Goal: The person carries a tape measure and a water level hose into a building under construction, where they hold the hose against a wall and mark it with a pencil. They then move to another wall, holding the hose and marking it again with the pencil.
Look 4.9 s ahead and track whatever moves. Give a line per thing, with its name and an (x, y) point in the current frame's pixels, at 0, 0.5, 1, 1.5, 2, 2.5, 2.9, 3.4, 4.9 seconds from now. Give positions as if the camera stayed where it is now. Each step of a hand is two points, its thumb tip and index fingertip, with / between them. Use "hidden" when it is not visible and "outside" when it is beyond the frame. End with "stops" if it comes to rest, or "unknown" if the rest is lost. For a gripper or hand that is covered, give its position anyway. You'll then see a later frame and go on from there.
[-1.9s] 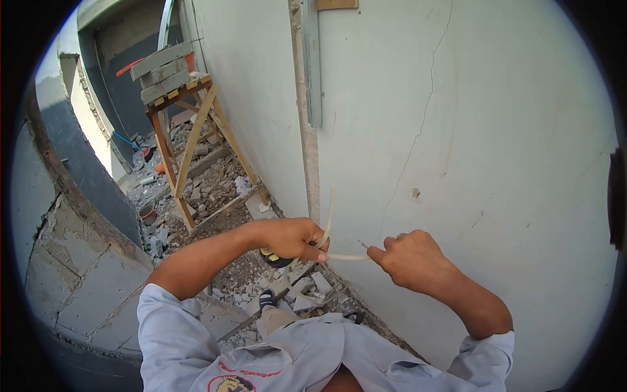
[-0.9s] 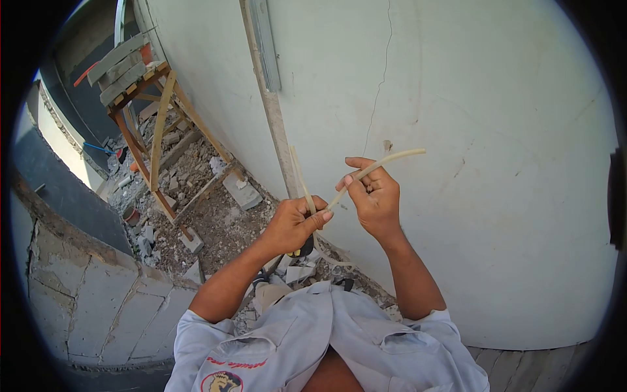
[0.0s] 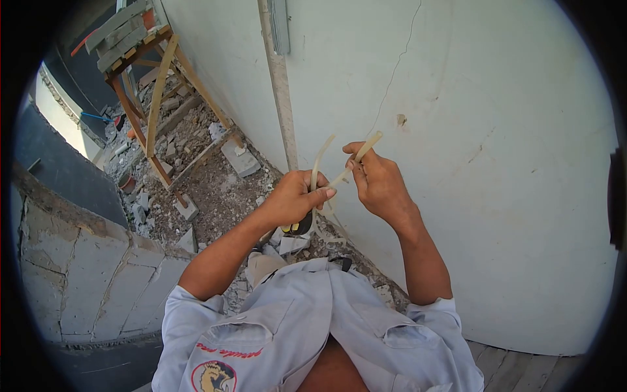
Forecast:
translucent water level hose: (335, 183) (357, 151) (329, 162) (331, 172) (323, 166) (317, 184) (322, 176) (342, 165) (336, 85)
black and yellow tape measure: (298, 224) (300, 234) (288, 229) (297, 223) (288, 229) (283, 236) (289, 228) (300, 233) (276, 137)
short pencil: (346, 180) hidden hidden hidden hidden hidden (333, 189) hidden hidden
left hand: (334, 192)/(326, 198) (339, 205)/(335, 217) (326, 187)/(336, 181) (335, 180)/(332, 189) (329, 186)/(321, 206) (324, 194)/(317, 216) (327, 188)/(318, 206) (338, 199)/(335, 209) (302, 107)/(301, 116)
right hand: (354, 162)/(352, 150) (390, 78)/(384, 66) (354, 109)/(349, 103) (338, 146)/(337, 150) (314, 170)/(314, 162) (316, 168)/(320, 155) (328, 162)/(330, 149) (395, 110)/(395, 111) (290, 152)/(301, 136)

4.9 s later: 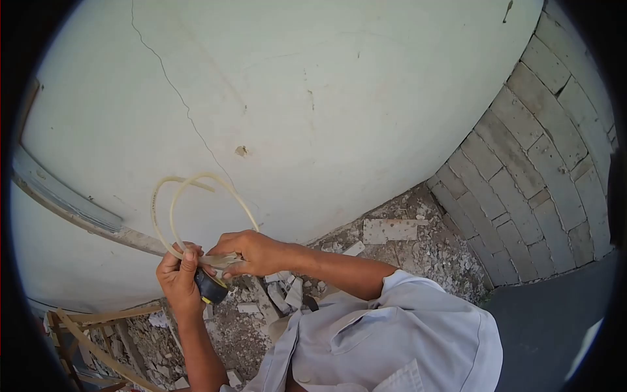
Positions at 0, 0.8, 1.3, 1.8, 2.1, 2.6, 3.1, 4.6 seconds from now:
translucent water level hose: (178, 201) (290, 187) (242, 270) (221, 307) (261, 265) (313, 235) (314, 254) (240, 188)
black and yellow tape measure: (210, 287) (300, 248) (184, 279) (63, 304) (76, 313) (98, 315) (95, 326) (223, 228)
left hand: (189, 249)/(196, 252) (299, 207)/(291, 202) (160, 232)/(161, 230) (40, 288)/(40, 288) (58, 293)/(54, 286) (79, 294)/(79, 292) (72, 295)/(74, 285) (234, 163)/(236, 163)
right hand: (225, 277)/(213, 259) (300, 214)/(295, 206) (355, 127)/(349, 126) (491, 53)/(490, 57) (491, 62)/(490, 65) (470, 80)/(469, 80) (447, 69)/(443, 69) (237, 167)/(234, 169)

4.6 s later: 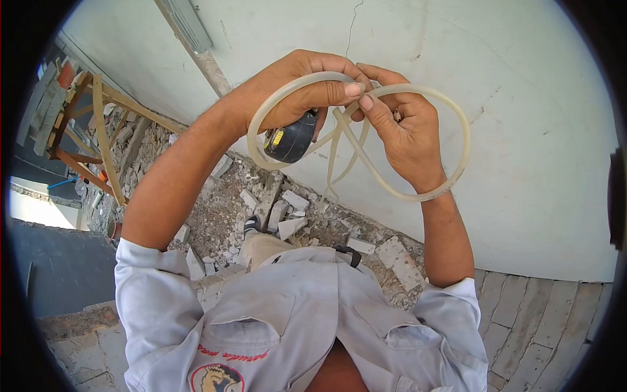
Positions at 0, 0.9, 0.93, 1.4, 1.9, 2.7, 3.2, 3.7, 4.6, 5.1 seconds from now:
translucent water level hose: (345, 120) (320, 123) (319, 122) (295, 127) (326, 88) (349, 107) (348, 212) (345, 227) (330, 215) (377, 277)
black and yellow tape measure: (290, 138) (307, 180) (307, 181) (314, 197) (314, 186) (303, 193) (229, 168) (119, 129) (122, 116) (123, 87)
left hand: (366, 93)/(365, 94) (329, 191)/(318, 165) (329, 189)/(317, 161) (331, 147)/(321, 120) (343, 121)/(354, 117) (352, 134)/(352, 118) (242, 79)/(249, 101) (114, 69)/(125, 68) (124, 78)/(123, 73) (123, 55)/(121, 58)
right hand: (363, 99)/(358, 97) (331, 89)/(325, 78) (331, 90)/(324, 79) (305, 122)/(295, 100) (330, 126)/(348, 95) (340, 122)/(350, 123) (469, 151)/(465, 162) (570, 196)/(562, 197) (590, 224)/(589, 224) (597, 235)/(598, 240)

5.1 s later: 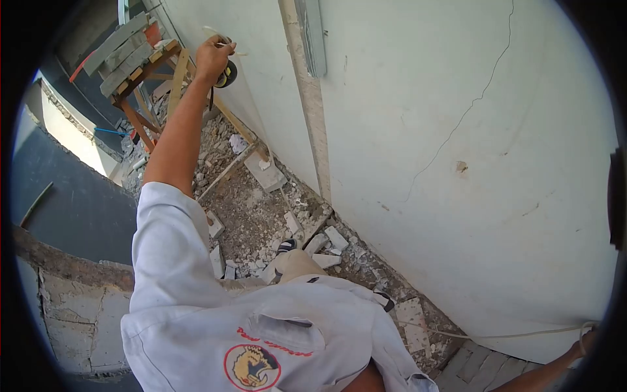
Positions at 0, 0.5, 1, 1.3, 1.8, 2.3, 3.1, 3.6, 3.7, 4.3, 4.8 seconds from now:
translucent water level hose: (421, 326) (417, 312) (421, 315) (422, 310) (423, 306) (425, 286) (421, 283) (422, 284) (422, 285) (473, 312) (477, 314)
black and yellow tape measure: (224, 74) (249, 66) (254, 62) (255, 54) (269, 73) (272, 95) (272, 83) (281, 101) (280, 101) (268, 94) (268, 94)
left hand: (234, 44)/(230, 45) (266, 38)/(263, 40) (269, 40)/(262, 34) (267, 24)/(259, 21) (276, 51)/(272, 49) (282, 72)/(276, 64) (278, 64)/(275, 59) (290, 81)/(287, 77) (289, 80)/(287, 78) (280, 73)/(276, 69) (282, 73)/(276, 69)

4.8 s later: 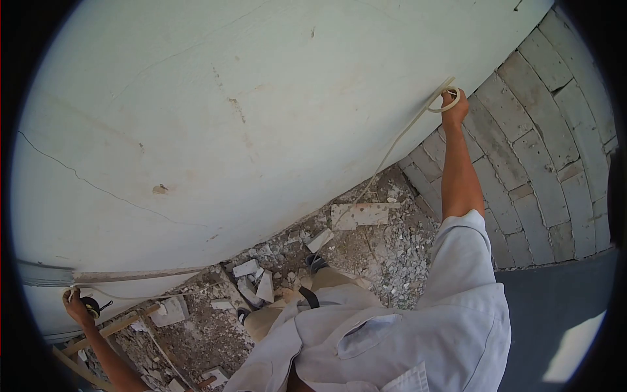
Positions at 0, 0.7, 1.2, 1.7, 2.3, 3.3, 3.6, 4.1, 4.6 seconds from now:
translucent water level hose: (353, 208) (355, 195) (352, 195) (304, 244) (296, 257) (291, 251) (288, 248) (288, 244) (289, 237)
right hand: (445, 90)/(448, 91) (443, 91)/(444, 92) (442, 92)/(443, 92) (443, 96)/(444, 90) (445, 90)/(448, 88) (442, 93)/(442, 93) (438, 97)/(440, 96) (443, 111)/(439, 96) (441, 111)/(438, 99)

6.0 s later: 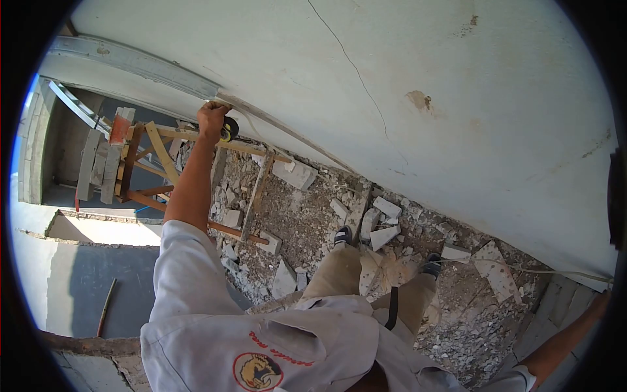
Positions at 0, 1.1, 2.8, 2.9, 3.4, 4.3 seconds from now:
translucent water level hose: (475, 261) (484, 258) (497, 256) (528, 260) (555, 287) (545, 294)

